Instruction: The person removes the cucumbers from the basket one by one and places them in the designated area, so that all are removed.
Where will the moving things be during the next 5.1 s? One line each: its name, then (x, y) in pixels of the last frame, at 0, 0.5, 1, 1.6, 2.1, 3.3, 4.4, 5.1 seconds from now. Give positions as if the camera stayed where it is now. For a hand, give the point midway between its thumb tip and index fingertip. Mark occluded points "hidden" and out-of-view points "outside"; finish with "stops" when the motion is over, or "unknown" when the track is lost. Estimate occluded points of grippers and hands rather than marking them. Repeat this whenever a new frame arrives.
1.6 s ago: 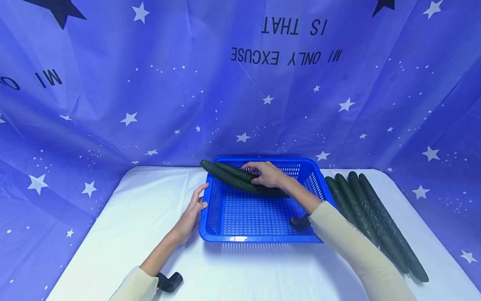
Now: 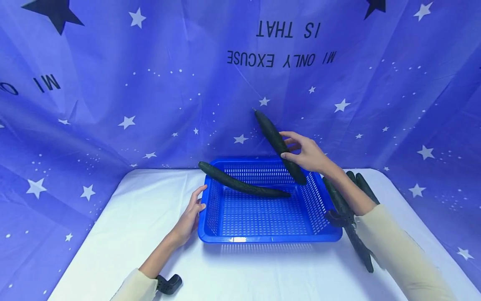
short dark green cucumber: (280, 146) (331, 151) (377, 175) (399, 207) (400, 219) stops
right hand: (280, 145) (332, 147) (376, 168) (390, 194) (391, 205) (381, 184) (272, 159) (255, 177)

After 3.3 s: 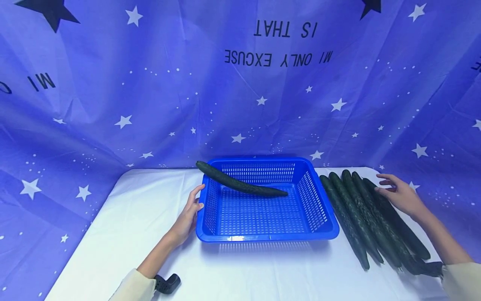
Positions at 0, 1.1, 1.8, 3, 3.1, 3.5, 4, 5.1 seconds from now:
long curved dark green cucumber: (239, 186) (239, 186) (239, 186) (239, 184) (239, 184) (240, 178) (248, 165) (334, 147)
right hand: (377, 182) (270, 158) (253, 176) (240, 186) (241, 185) (243, 179) (252, 166) (337, 150)

